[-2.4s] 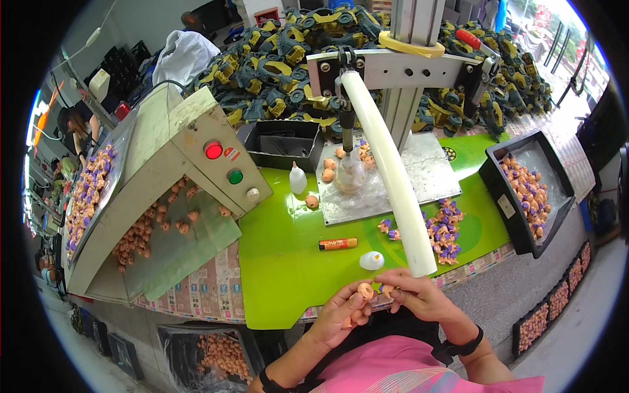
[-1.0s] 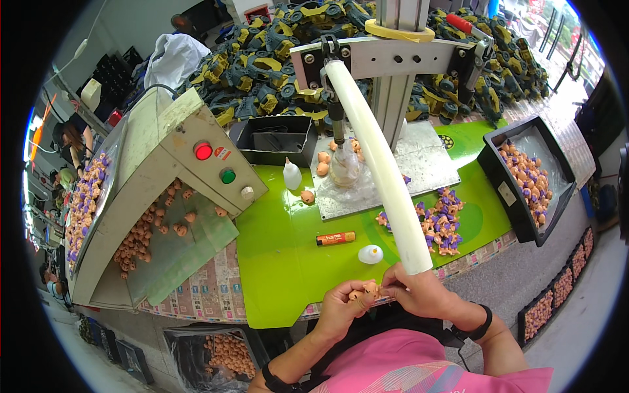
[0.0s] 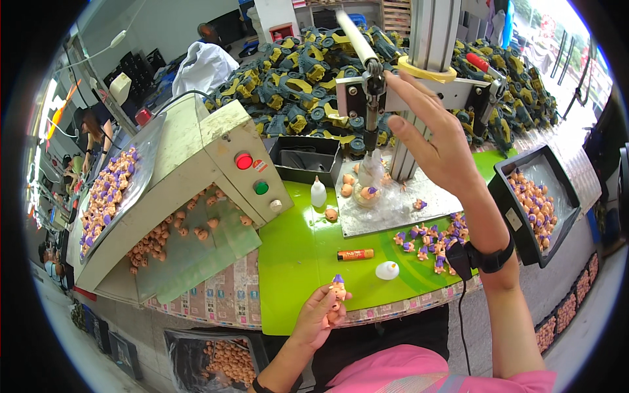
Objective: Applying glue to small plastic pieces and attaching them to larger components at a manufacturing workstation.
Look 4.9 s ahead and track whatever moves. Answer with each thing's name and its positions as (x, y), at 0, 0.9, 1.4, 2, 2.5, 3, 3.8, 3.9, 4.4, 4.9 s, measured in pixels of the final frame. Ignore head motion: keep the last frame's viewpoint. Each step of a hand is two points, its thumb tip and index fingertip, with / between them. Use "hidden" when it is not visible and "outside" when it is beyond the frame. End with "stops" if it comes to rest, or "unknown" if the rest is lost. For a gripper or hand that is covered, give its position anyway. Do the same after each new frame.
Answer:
white glue bottle with yellow nozzle: (387, 270) (387, 270) (387, 270) (387, 270) (387, 270) (387, 270) (388, 271) (391, 276) (403, 294) (397, 298)
long white press lever: (356, 39) (352, 49) (352, 49) (352, 49) (419, 82) (408, 179) stops
peach and purple assembled doll: (370, 194) (518, 195) hidden hidden hidden hidden hidden hidden hidden hidden
peach doll head: (338, 293) (320, 263) (363, 191) (373, 194) (366, 188) hidden hidden hidden hidden hidden
small purple and peach doll body: (338, 281) (310, 257) (357, 189) hidden hidden hidden hidden hidden hidden hidden
peach doll head: hidden hidden hidden hidden hidden (353, 236) (348, 295) (349, 294) (354, 290) (358, 290)
left hand: (330, 293)/(338, 288) (313, 268)/(317, 259) (370, 194)/(367, 189) (371, 197)/(366, 185) (368, 194)/(363, 184) (356, 239)/(360, 232) (335, 295)/(344, 285) (339, 293)/(348, 284) (348, 297)/(352, 283) (352, 299)/(352, 283)
right hand: (395, 119)/(392, 80) (514, 183)/(514, 173) (506, 191)/(506, 183) (409, 109)/(401, 93) (400, 47)/(389, 14) (406, 286)/(403, 245) (382, 285)/(386, 262) (384, 287)/(388, 265) (391, 304)/(407, 285) (385, 309)/(400, 290)

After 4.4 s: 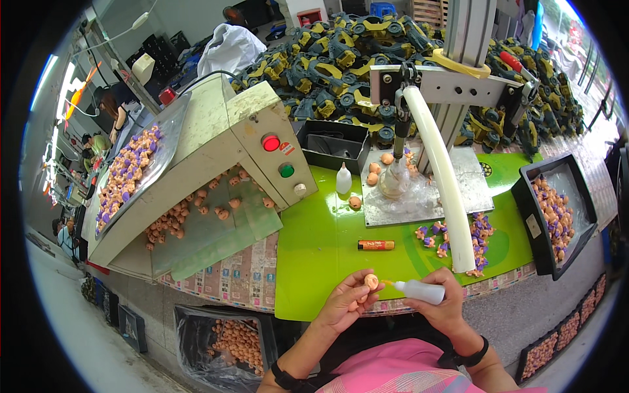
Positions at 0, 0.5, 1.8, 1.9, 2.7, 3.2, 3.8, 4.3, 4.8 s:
white glue bottle with yellow nozzle: (421, 291) (414, 294) (389, 267) stops
long white press lever: (443, 173) (443, 173) (443, 173) (443, 173) (443, 173) (443, 173) (443, 173) (431, 176) (387, 35)
peach doll head: (371, 281) (375, 282) (360, 280) (359, 287) (384, 292) (392, 298) (393, 297) (360, 286) (329, 274)
small purple and peach doll body: hidden hidden hidden hidden (417, 276) (406, 296) (404, 294) (366, 279) (330, 263)
left hand: (365, 288)/(370, 274) (369, 290)/(370, 274) (359, 292)/(353, 275) (356, 298)/(352, 279) (378, 300)/(383, 283) (385, 301)/(390, 289) (384, 298)/(391, 290) (349, 282)/(362, 277) (321, 275)/(327, 269)
right hand: (407, 299)/(425, 281) (400, 303)/(417, 286) (390, 279)/(396, 258) (392, 279)/(395, 259) (412, 282)/(412, 271) (407, 303)/(407, 290) (407, 301)/(406, 290) (408, 244)/(404, 224) (428, 74)/(420, 53)

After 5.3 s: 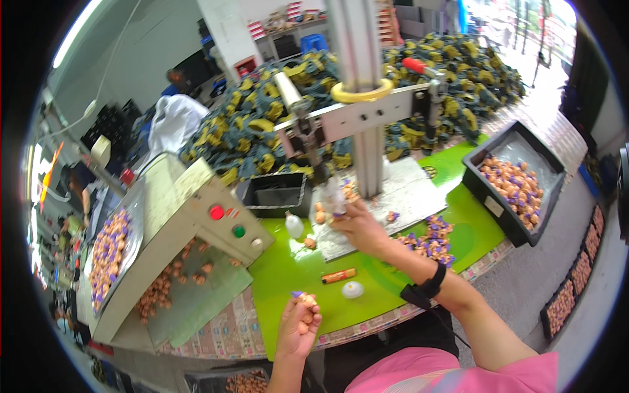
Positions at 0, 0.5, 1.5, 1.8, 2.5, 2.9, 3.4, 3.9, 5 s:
white glue bottle with yellow nozzle: (352, 290) (352, 290) (352, 290) (352, 290) (352, 290) (359, 292) (383, 304) (376, 306) (362, 295)
long white press lever: (288, 90) (288, 90) (287, 92) (344, 152) (353, 201) stops
peach doll head: (308, 301) (304, 276) (336, 219) hidden hidden hidden hidden hidden hidden
small purple and peach doll body: (297, 295) (296, 269) (328, 217) hidden hidden hidden hidden hidden hidden
peach doll head: hidden hidden hidden hidden hidden (319, 297) (343, 310) (344, 309) (334, 310)
left hand: (301, 303)/(303, 296) (297, 278)/(300, 272) (340, 218)/(332, 214) (334, 223)/(324, 213) (317, 245)/(311, 241) (314, 298)/(323, 291) (334, 313)/(341, 303) (336, 312)/(343, 302) (334, 318)/(331, 303)
right hand: (342, 231)/(332, 226) (509, 189)/(512, 178) (277, 122)/(303, 91) (270, 152)/(254, 91) (371, 296)/(366, 265) (364, 301)/(361, 284) (379, 316)/(388, 294) (373, 319)/(381, 300) (365, 305)/(365, 285)

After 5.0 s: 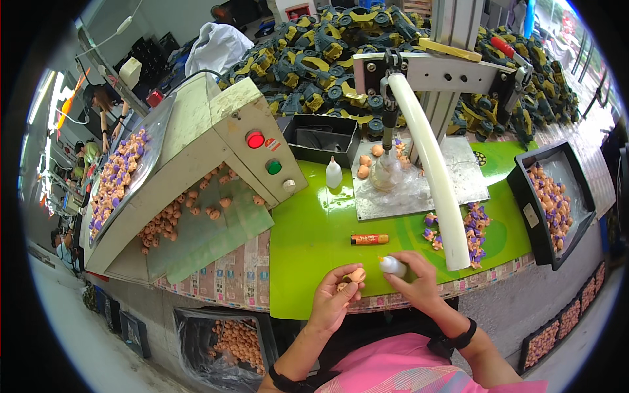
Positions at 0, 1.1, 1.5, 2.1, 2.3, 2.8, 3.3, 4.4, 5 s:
long white press lever: (433, 165) (433, 165) (433, 165) (433, 165) (433, 165) (405, 6) (375, 23) (375, 23) (380, 12)
peach doll head: (357, 275) (377, 297) (388, 293) (391, 296) (390, 295) (372, 290) (336, 276) (373, 177) hidden
small purple and peach doll body: hidden hidden (402, 290) (400, 293) (398, 290) (376, 280) (330, 266) (365, 174) hidden
left hand: (355, 284)/(355, 267) (366, 298)/(377, 286) (379, 296)/(389, 284) (386, 296)/(391, 288) (382, 296)/(388, 290) (363, 290)/(370, 285) (329, 280)/(334, 270) (377, 178)/(372, 174) (366, 179)/(359, 174)
right hand: (389, 278)/(394, 257) (422, 248)/(421, 238) (403, 296)/(402, 284) (405, 299)/(405, 288) (404, 298)/(402, 287) (383, 91)/(379, 27) (407, 185)/(411, 166) (539, 200)/(540, 195) (340, 52)/(373, 12)

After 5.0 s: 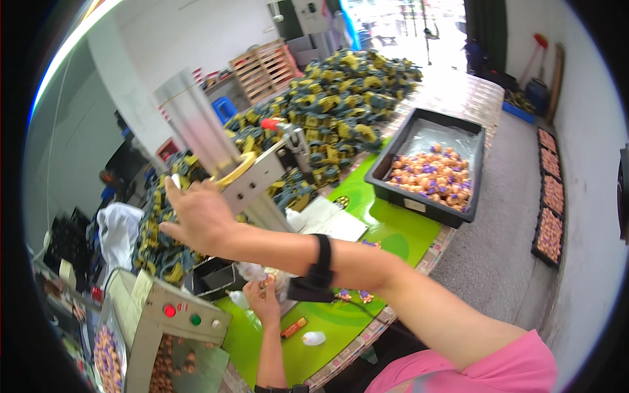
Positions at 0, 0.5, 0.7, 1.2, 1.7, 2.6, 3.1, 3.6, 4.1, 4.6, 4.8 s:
white glue bottle with yellow nozzle: (313, 338) (313, 338) (313, 338) (327, 333) (340, 328) (346, 341) (348, 341) (338, 331) (311, 331) stops
long white press lever: (177, 183) (225, 287) (237, 282) (242, 286) stops
peach doll head: hidden hidden hidden (303, 361) (319, 357) (320, 350) (320, 351) (319, 353) (315, 358) (325, 357) (333, 352)
left hand: (271, 283)/(264, 283) (271, 286)/(265, 279) (272, 305)/(268, 297) (298, 364)/(297, 351) (315, 360)/(313, 351) (320, 358)/(313, 347) (322, 358)/(313, 348) (322, 359)/(312, 350) (321, 366)/(305, 358) (324, 365)/(315, 352) (332, 360)/(326, 346)
right hand: (173, 230)/(175, 183) (219, 352)/(223, 341) (257, 345)/(229, 331) (333, 345)/(322, 320) (344, 338)/(334, 320) (348, 354)/(348, 334) (351, 351)/(349, 332) (342, 337)/(342, 322) (331, 326)/(320, 314) (335, 323)/(330, 318) (337, 347)/(332, 338)

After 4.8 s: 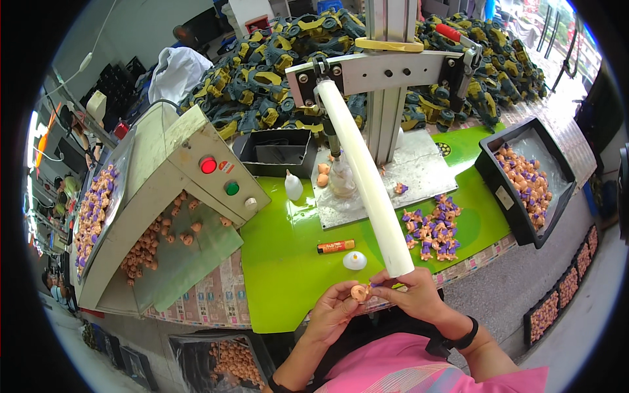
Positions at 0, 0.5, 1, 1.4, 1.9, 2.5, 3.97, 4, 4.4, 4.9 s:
white glue bottle with yellow nozzle: (355, 260) (355, 260) (355, 260) (355, 260) (355, 260) (355, 260) (355, 260) (355, 260) (363, 261) (393, 281)
long white press lever: (366, 174) (366, 174) (366, 174) outside (364, 170) stops
peach doll head: (359, 293) (364, 297) (356, 299) (322, 291) (306, 277) (322, 207) hidden hidden hidden hidden
small purple and peach doll body: (372, 288) (373, 293) (361, 290) (314, 284) (294, 272) (314, 199) hidden hidden hidden hidden
peach doll head: hidden hidden hidden hidden hidden hidden (307, 249) (307, 255) (329, 282) (342, 284)
left hand: (353, 302)/(355, 283) (363, 306)/(362, 289) (353, 306)/(350, 291) (321, 299)/(315, 278) (301, 286)/(296, 268) (324, 208)/(322, 203) (309, 243)/(307, 226) (307, 252)/(305, 233) (320, 282)/(329, 271) (339, 291)/(340, 275)
right hand: (374, 292)/(375, 280) (375, 296)/(379, 289) (373, 285)/(370, 269) (283, 62)/(277, 23) (337, 193)/(340, 177) (528, 184)/(534, 171) (366, 259)/(382, 206) (366, 263)/(380, 213) (355, 272)/(357, 255) (379, 295)/(391, 268)

